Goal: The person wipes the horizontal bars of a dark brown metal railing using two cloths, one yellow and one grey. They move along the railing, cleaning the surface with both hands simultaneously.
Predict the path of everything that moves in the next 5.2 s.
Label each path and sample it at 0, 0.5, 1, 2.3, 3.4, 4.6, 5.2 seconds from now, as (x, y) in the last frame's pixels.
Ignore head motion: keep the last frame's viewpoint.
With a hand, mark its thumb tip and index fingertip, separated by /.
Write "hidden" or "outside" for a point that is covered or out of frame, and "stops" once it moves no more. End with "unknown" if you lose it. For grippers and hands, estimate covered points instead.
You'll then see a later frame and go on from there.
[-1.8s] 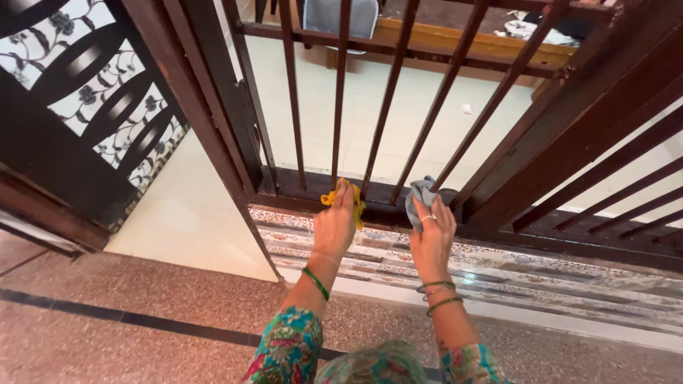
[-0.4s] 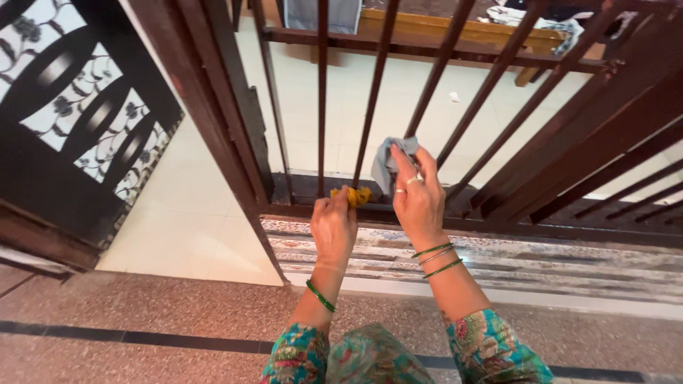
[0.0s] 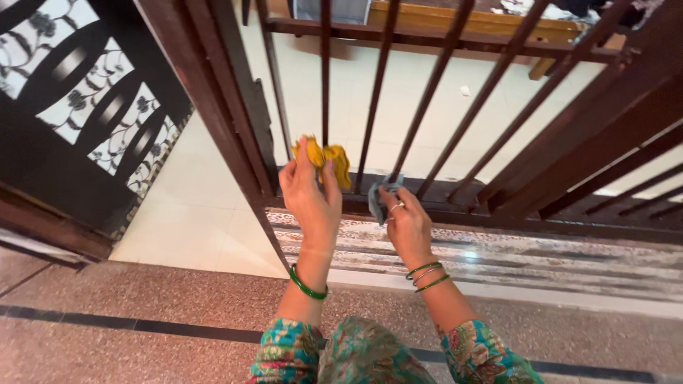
yellow cloth: (324, 160) (324, 175) (306, 198) (332, 200) (374, 189) (355, 186) (336, 175)
grey cloth: (382, 198) (403, 216) (341, 208) (472, 196) (455, 201) (439, 206) (426, 181)
left hand: (327, 164)/(306, 141) (323, 178)/(312, 161) (292, 212)/(286, 191) (335, 210)/(339, 192) (365, 195)/(360, 172) (344, 190)/(338, 166) (330, 178)/(317, 156)
right hand: (396, 211)/(383, 187) (413, 227)/(413, 202) (335, 218)/(324, 200) (464, 213)/(483, 186) (452, 212)/(471, 190) (435, 226)/(455, 192) (420, 195)/(440, 169)

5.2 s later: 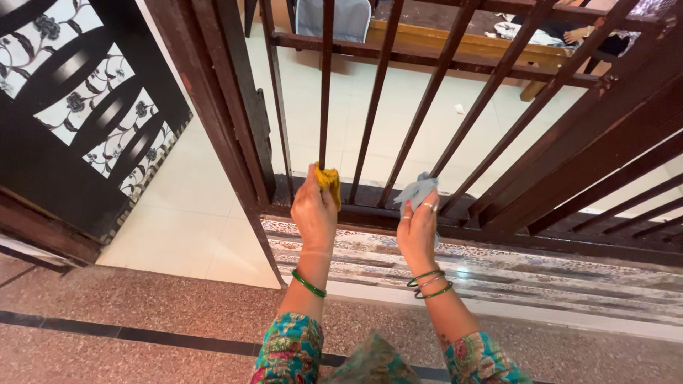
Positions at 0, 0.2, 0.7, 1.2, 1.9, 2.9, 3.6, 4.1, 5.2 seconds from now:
yellow cloth: (329, 183) (331, 191) (299, 160) (305, 179) (318, 184) (328, 195) (388, 186) (379, 197) (414, 213)
grey cloth: (417, 193) (410, 206) (418, 162) (396, 194) (361, 166) (389, 177) (416, 223) (455, 178) (615, 202)
left hand: (322, 187)/(310, 165) (321, 196)/(312, 174) (300, 168)/(277, 146) (303, 188)/(289, 165) (320, 189)/(307, 172) (326, 205)/(327, 187) (381, 196)/(395, 178) (375, 211)/(383, 194) (405, 217)/(413, 202)
right hand: (411, 206)/(431, 182) (409, 226)/(431, 194) (412, 180)/(439, 146) (393, 207)/(401, 188) (373, 182)/(361, 159) (393, 197)/(381, 169) (420, 250)/(406, 226) (456, 203)/(448, 170) (582, 213)/(601, 178)

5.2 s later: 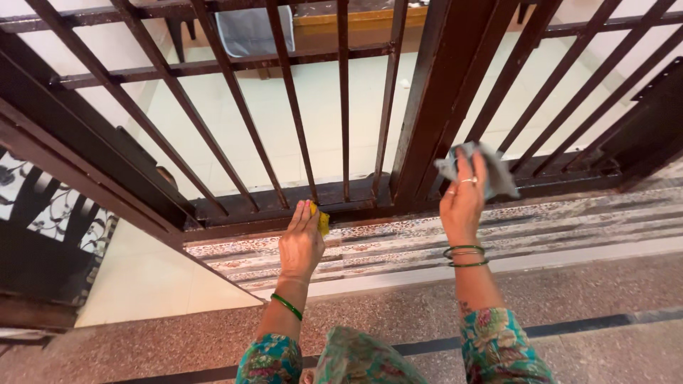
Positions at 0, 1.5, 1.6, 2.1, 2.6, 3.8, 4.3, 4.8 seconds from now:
yellow cloth: (319, 219) (314, 211) (336, 208) (479, 198) (476, 180) (504, 196) (554, 171) (535, 156)
grey cloth: (479, 171) (453, 187) (460, 183) (474, 182) (559, 142) (616, 112) (562, 156) (639, 121)
left hand: (312, 225)/(316, 209) (313, 221)/(310, 207) (338, 219)/(333, 206) (474, 210)/(479, 188) (469, 191)/(462, 164) (486, 190)/(492, 172) (536, 165)/(534, 152) (519, 171)/(514, 159)
right hand: (459, 186)/(461, 152) (443, 208)/(432, 180) (448, 206)/(438, 179) (457, 206)/(453, 189) (560, 167)/(581, 127) (617, 142)/(622, 105) (563, 178)/(555, 151) (628, 142)/(649, 109)

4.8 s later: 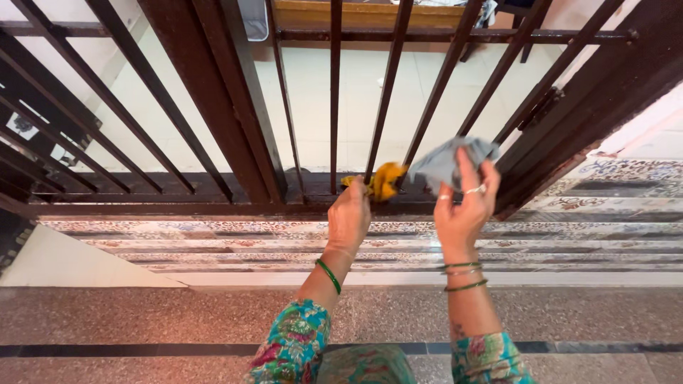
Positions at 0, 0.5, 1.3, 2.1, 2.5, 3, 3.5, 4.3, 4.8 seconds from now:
yellow cloth: (382, 181) (374, 192) (367, 188) (360, 187) (358, 188) (357, 191) (363, 188) (364, 198) (364, 197)
grey cloth: (454, 162) (426, 180) (471, 159) (506, 152) (470, 192) (476, 203) (465, 196) (432, 192) (403, 201)
left hand: (366, 194)/(361, 181) (365, 200)/(367, 195) (380, 204)/(379, 190) (376, 201)/(379, 198) (377, 198)/(378, 198) (377, 199)/(379, 199) (376, 201)/(376, 196) (348, 213)/(351, 194) (353, 212)/(354, 203)
right hand: (447, 181)/(458, 152) (426, 196)/(427, 173) (471, 180)/(472, 148) (501, 174)/(500, 141) (469, 212)/(466, 188) (464, 215)/(478, 196) (445, 207)/(453, 190) (431, 208)/(438, 186) (409, 222)/(411, 187)

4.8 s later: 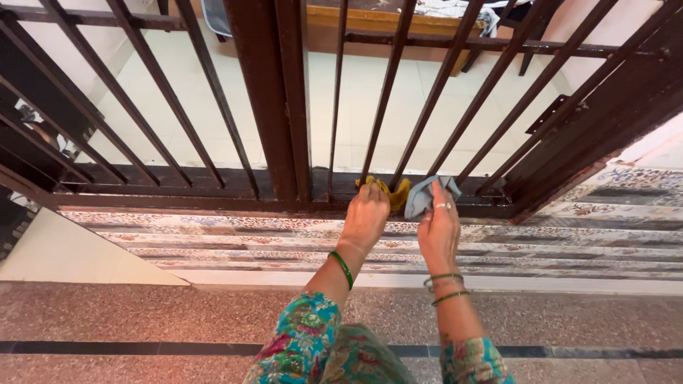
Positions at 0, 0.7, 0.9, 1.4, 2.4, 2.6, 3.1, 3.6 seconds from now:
yellow cloth: (388, 191) (355, 197) (355, 198) (337, 182) (331, 194) (332, 200) (347, 201) (351, 202)
grey cloth: (429, 195) (402, 213) (394, 200) (408, 171) (363, 179) (369, 210) (380, 206) (473, 210)
left hand: (377, 205)/(378, 197) (344, 203)/(345, 180) (342, 206)/(344, 180) (331, 191)/(334, 166) (332, 209)/(343, 189) (328, 210)/(333, 187) (340, 208)/(339, 179) (343, 209)/(344, 194)
right hand: (433, 215)/(438, 182) (406, 230)/(405, 203) (395, 217)/(401, 187) (411, 185)/(416, 150) (373, 190)/(365, 162) (367, 238)/(357, 217) (364, 228)/(362, 224) (459, 216)/(463, 200)

